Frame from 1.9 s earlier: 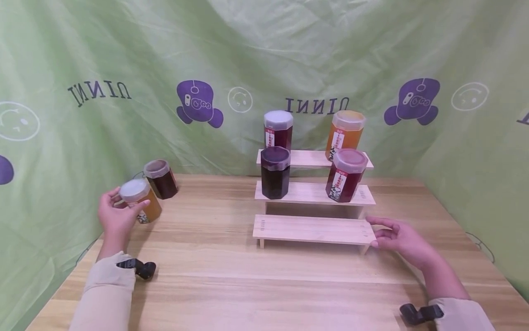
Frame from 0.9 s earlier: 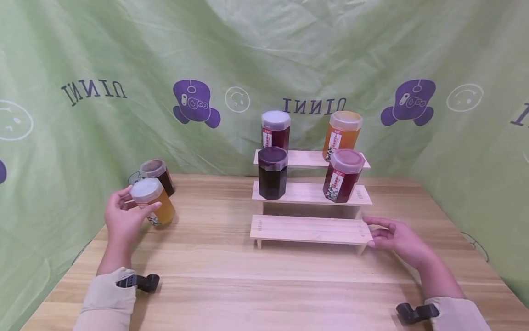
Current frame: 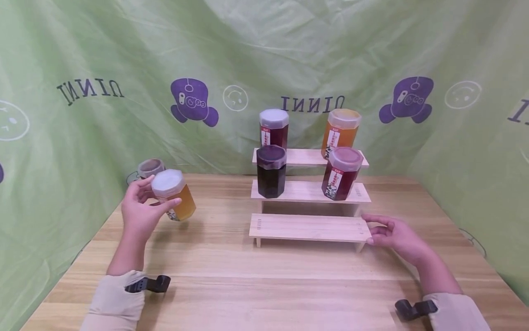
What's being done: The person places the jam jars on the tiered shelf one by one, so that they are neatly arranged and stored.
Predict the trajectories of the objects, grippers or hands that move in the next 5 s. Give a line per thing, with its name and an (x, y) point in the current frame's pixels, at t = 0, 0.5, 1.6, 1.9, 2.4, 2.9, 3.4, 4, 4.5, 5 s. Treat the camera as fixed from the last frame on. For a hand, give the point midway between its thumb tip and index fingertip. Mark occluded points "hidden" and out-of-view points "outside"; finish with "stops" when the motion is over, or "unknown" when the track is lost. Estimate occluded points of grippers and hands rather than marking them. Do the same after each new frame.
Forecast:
orange jam jar with white lid: (174, 195) (190, 193) (215, 200) (224, 204) (236, 209) (244, 211) (255, 211) (270, 212) (283, 213) (296, 216)
left hand: (164, 188) (182, 187) (206, 195) (217, 199) (229, 205) (238, 206) (252, 205) (267, 206) (280, 207) (294, 210)

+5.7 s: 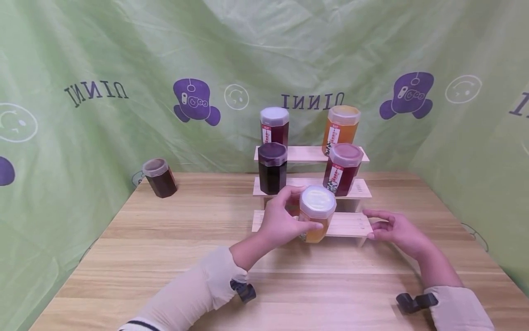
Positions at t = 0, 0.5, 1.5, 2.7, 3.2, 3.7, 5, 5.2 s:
orange jam jar with white lid: (317, 214) (331, 213) (344, 207) stops
left hand: (316, 208) (331, 207) (344, 201) (320, 208) (296, 203) (274, 200) (216, 186) (208, 184)

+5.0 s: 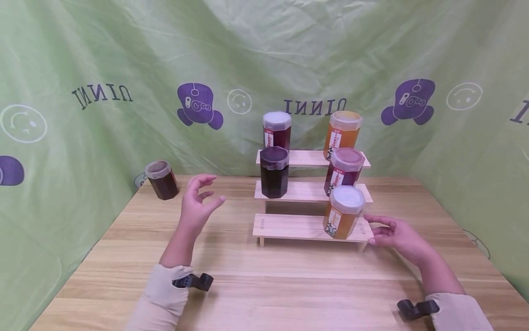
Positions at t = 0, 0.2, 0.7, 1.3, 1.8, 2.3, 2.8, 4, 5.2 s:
dark brown jam jar: (162, 180) (162, 180) (162, 180) (162, 180) (162, 180) (162, 180) (163, 179) (167, 186) (180, 194)
left hand: (218, 188) (210, 186) (181, 185) (162, 200) (159, 196) (157, 185) (154, 170) (159, 178) (173, 185)

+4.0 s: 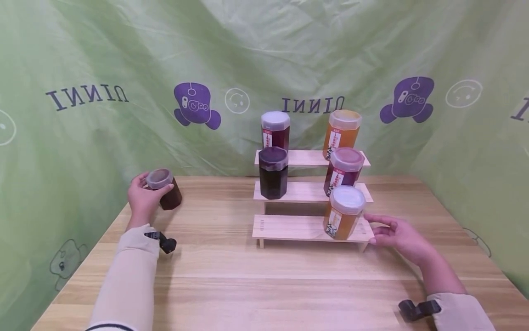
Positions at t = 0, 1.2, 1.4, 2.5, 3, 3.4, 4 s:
dark brown jam jar: (164, 188) (178, 196) (179, 198) (187, 203) (194, 203) (200, 204) (213, 206)
left hand: (157, 179) (171, 186) (172, 187) (181, 191) (189, 193) (195, 193) (208, 194)

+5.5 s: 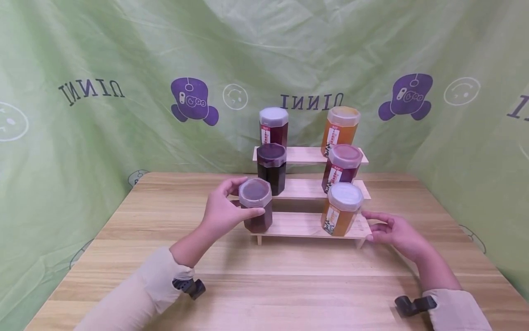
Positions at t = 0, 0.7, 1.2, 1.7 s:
dark brown jam jar: (256, 205) (270, 210) stops
left hand: (255, 195) (269, 201) (271, 198) (266, 200)

